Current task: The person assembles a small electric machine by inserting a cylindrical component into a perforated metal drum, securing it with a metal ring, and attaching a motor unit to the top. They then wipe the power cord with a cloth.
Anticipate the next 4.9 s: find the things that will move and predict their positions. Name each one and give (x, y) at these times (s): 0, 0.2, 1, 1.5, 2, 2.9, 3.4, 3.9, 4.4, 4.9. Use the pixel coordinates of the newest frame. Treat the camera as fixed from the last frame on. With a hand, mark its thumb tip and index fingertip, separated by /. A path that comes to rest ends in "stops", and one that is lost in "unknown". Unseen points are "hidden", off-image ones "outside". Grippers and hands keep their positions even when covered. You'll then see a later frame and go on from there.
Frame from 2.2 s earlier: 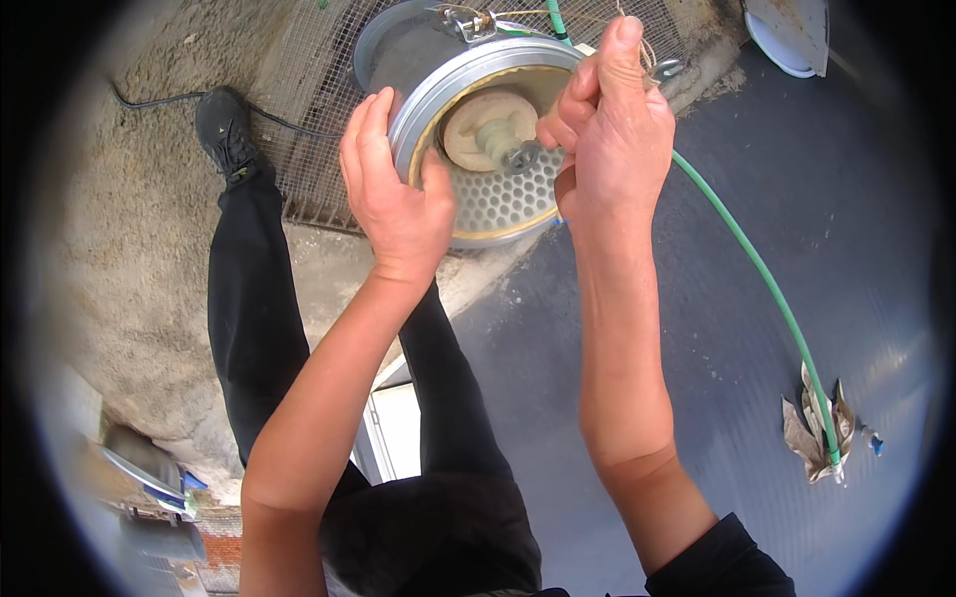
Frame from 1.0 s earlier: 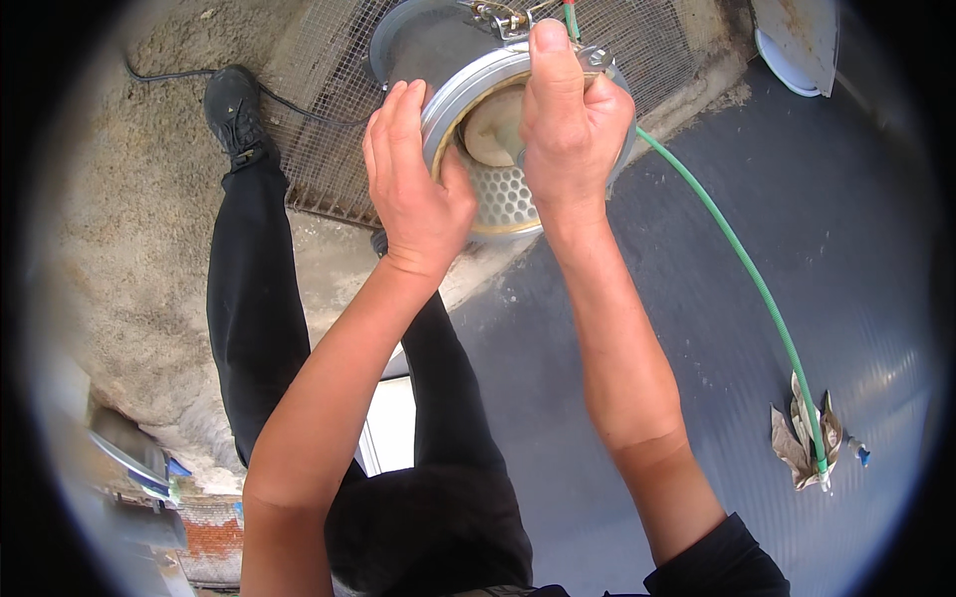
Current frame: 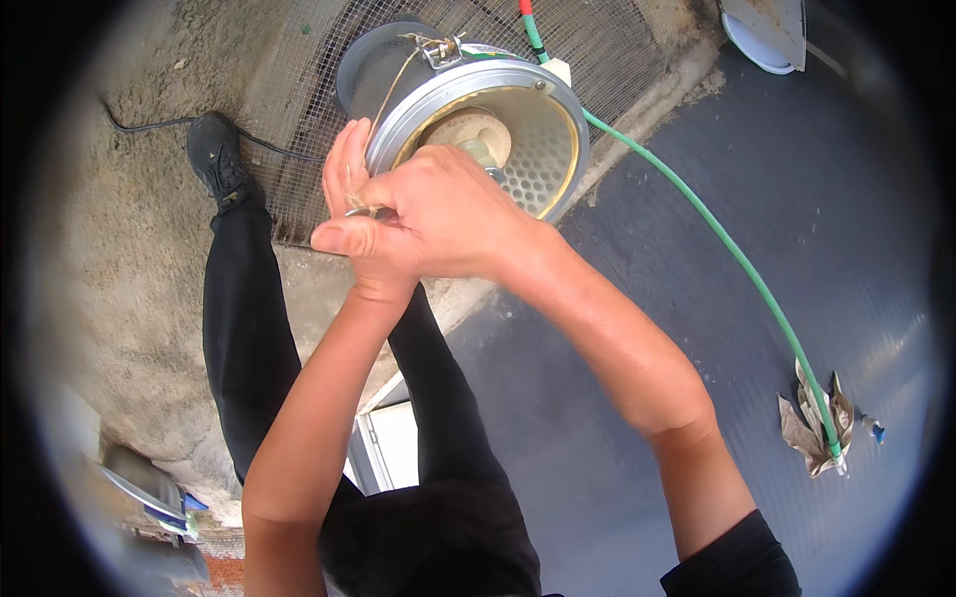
metal wrench on a string: (385, 212) (417, 200) (559, 162) (556, 158) (508, 115) (338, 10) hidden hidden hidden hidden
left hand: (400, 178)/(369, 124) (398, 179)/(364, 119) (400, 180)/(364, 119) (399, 178)/(362, 118) (410, 174)/(369, 118) (392, 168)/(342, 105) (396, 169)/(363, 108) stops
right hand: (328, 266)/(394, 218) (432, 21)/(469, 140) (681, 138)/(605, 160) (670, 132)/(603, 154) (461, 89)/(484, 152) outside (482, 164)/(490, 201) (488, 179)/(508, 194) (474, 182)/(497, 197) (474, 183)/(505, 166)

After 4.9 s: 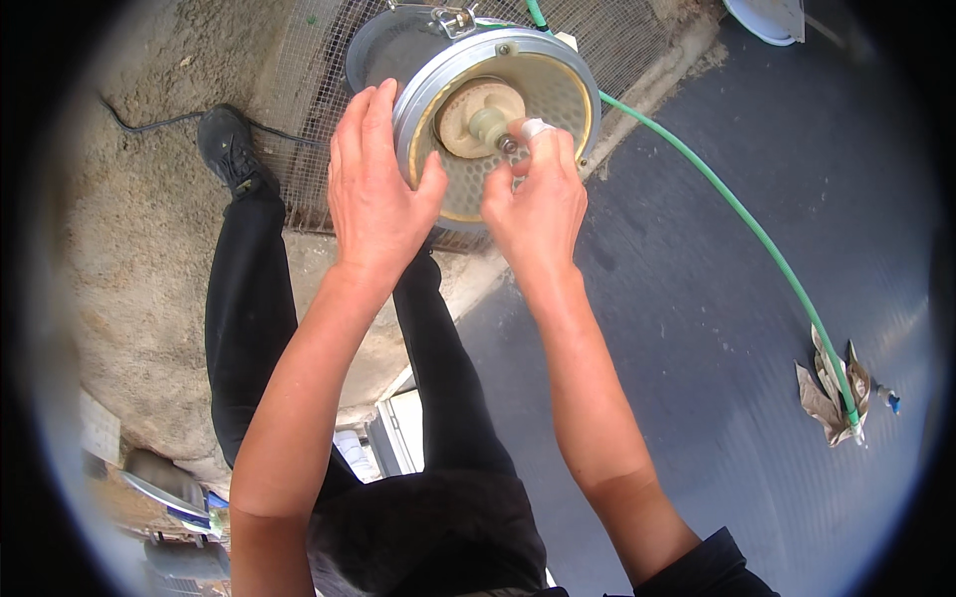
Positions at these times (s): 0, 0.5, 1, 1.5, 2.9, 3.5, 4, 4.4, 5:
small metal nut: (508, 145) (511, 144) (514, 146) (521, 163) hidden hidden hidden hidden hidden
pale green plastic spacer: (490, 127) (490, 127) (490, 127) (490, 127) (488, 127) (491, 128) (465, 221) (374, 185) hidden
left hand: (423, 154)/(389, 80) (479, 222)/(488, 175) (466, 184)/(475, 158) (467, 176)/(474, 151) (457, 160)/(485, 185) (462, 139)/(436, 185) (446, 147)/(495, 183) (418, 137)/(411, 192) (414, 152)/(377, 174)
right hand: (494, 151)/(523, 134) (500, 160)/(511, 146) (493, 152)/(514, 138) (497, 159)/(518, 145) (475, 142)/(504, 128) (489, 154)/(485, 131) (472, 238)/(486, 184) (459, 166)/(509, 89) (457, 156)/(500, 95)

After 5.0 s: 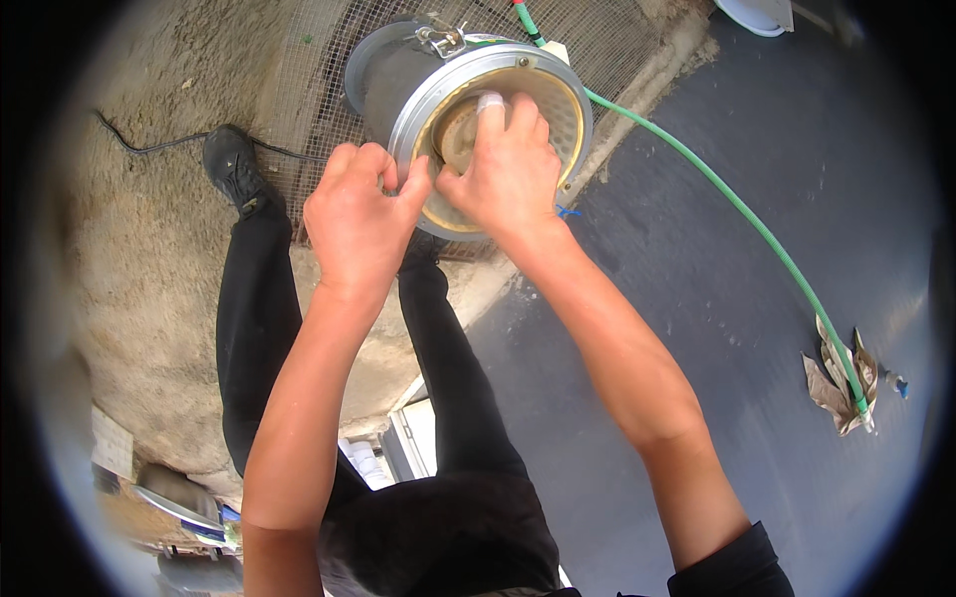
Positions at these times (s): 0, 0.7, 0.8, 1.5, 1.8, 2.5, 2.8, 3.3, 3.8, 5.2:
round beige grinding stone: (478, 137) (566, 205) (565, 204) (507, 170) (502, 163) (491, 140) (480, 129) stops
left hand: (415, 167)/(380, 189) (420, 162)/(396, 185) (419, 161)/(397, 183) (414, 158)/(392, 181) (420, 156)/(395, 181) (417, 157)/(394, 180) (420, 157)/(399, 181) (418, 153)/(396, 178) (415, 150)/(393, 176) (490, 212)/(503, 197)
right hand: (457, 168)/(495, 107) (630, 188)/(534, 161) (628, 187)/(534, 162) (471, 195)/(549, 138) (469, 187)/(546, 133) (460, 155)/(539, 115) (445, 151)/(524, 109) (446, 164)/(521, 121) (439, 160)/(512, 139) (529, 187)/(535, 175)

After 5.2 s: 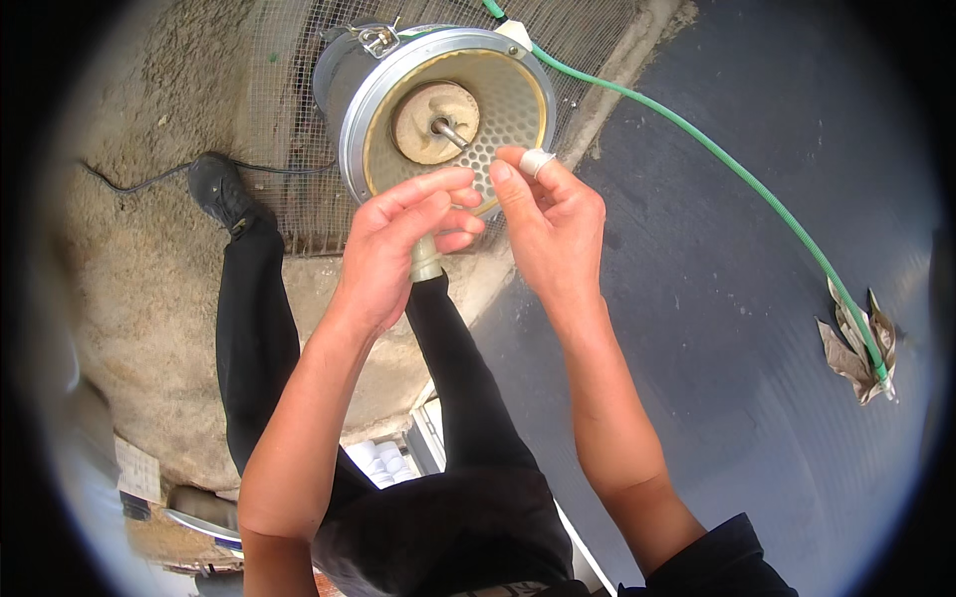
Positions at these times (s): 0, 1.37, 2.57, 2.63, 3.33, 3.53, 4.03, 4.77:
small metal nut: hidden hidden (535, 178) (538, 179) (478, 150) (469, 151) (454, 132) (457, 118)
pale green plastic spacer: (424, 258) (439, 230) (446, 127) stops
left hand: (449, 204)/(466, 187) (408, 152)/(470, 159) (452, 199)/(478, 202) (451, 202)/(477, 199) (449, 241)/(460, 227) (435, 265)/(447, 252) (374, 178)/(397, 127) (412, 107)/(438, 60)
right hand: (491, 173)/(499, 159) (436, 261)/(468, 227) (483, 167)/(497, 155) (494, 170)/(501, 157) (474, 152)/(479, 140) (474, 147)/(474, 132) (450, 145)/(459, 123) (463, 124)/(464, 119)

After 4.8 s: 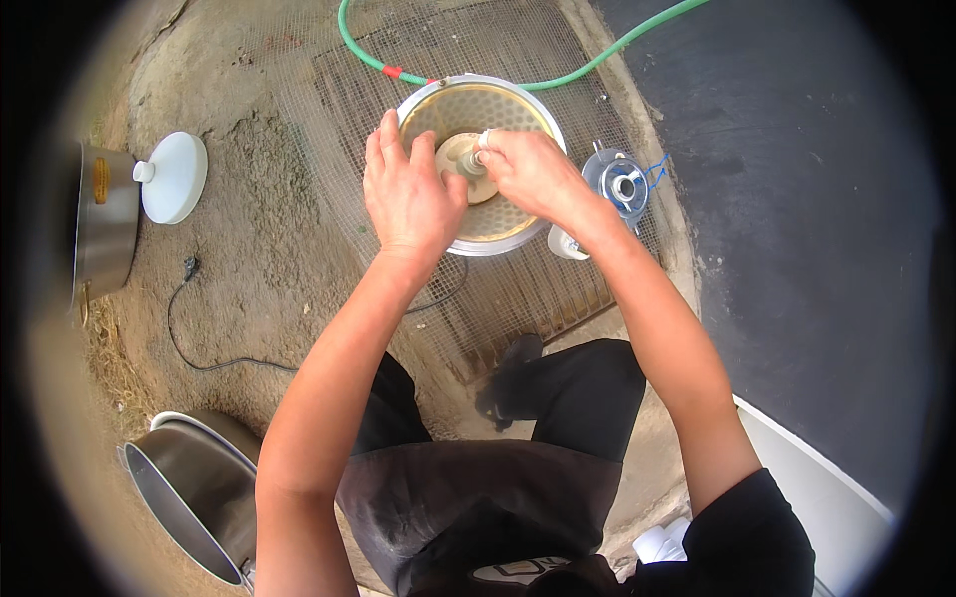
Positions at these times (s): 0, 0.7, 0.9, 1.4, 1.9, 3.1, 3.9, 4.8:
left hand: (442, 173)/(425, 134) (456, 162)/(431, 137) (459, 160)/(434, 138) (456, 158)/(432, 142) (454, 159)/(432, 143) (453, 160)/(435, 143) (460, 159)/(437, 139) (460, 152)/(436, 131)
right hand: (482, 155)/(486, 154) (488, 146)/(480, 134) (489, 151)/(482, 135) (486, 158)/(491, 140) (483, 156)/(505, 140) (485, 157)/(503, 137) (476, 150)/(507, 146) (478, 145)/(506, 149)

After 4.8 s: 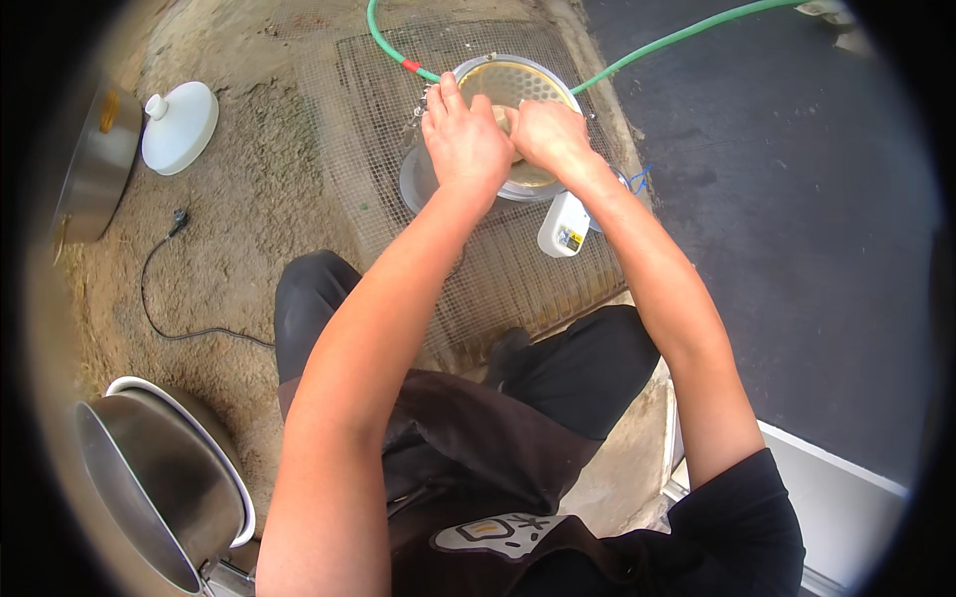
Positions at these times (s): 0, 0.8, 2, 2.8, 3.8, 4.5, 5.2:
metal wrench on a string: hidden (373, 197) (497, 27) (528, 91) (522, 96) stops
left hand: (496, 121)/(476, 100) (373, 147)/(370, 154) (531, 197)/(516, 166) (463, 142)/(458, 108) (458, 127)/(458, 93) (550, 238)/(519, 174) (521, 218)/(505, 169)
right hand: (509, 119)/(528, 130) (504, 114)/(524, 127) (494, 33)/(486, 17) (511, 99)/(536, 69) (515, 73)/(540, 66) (510, 66)/(538, 69) (509, 65)/(537, 69)

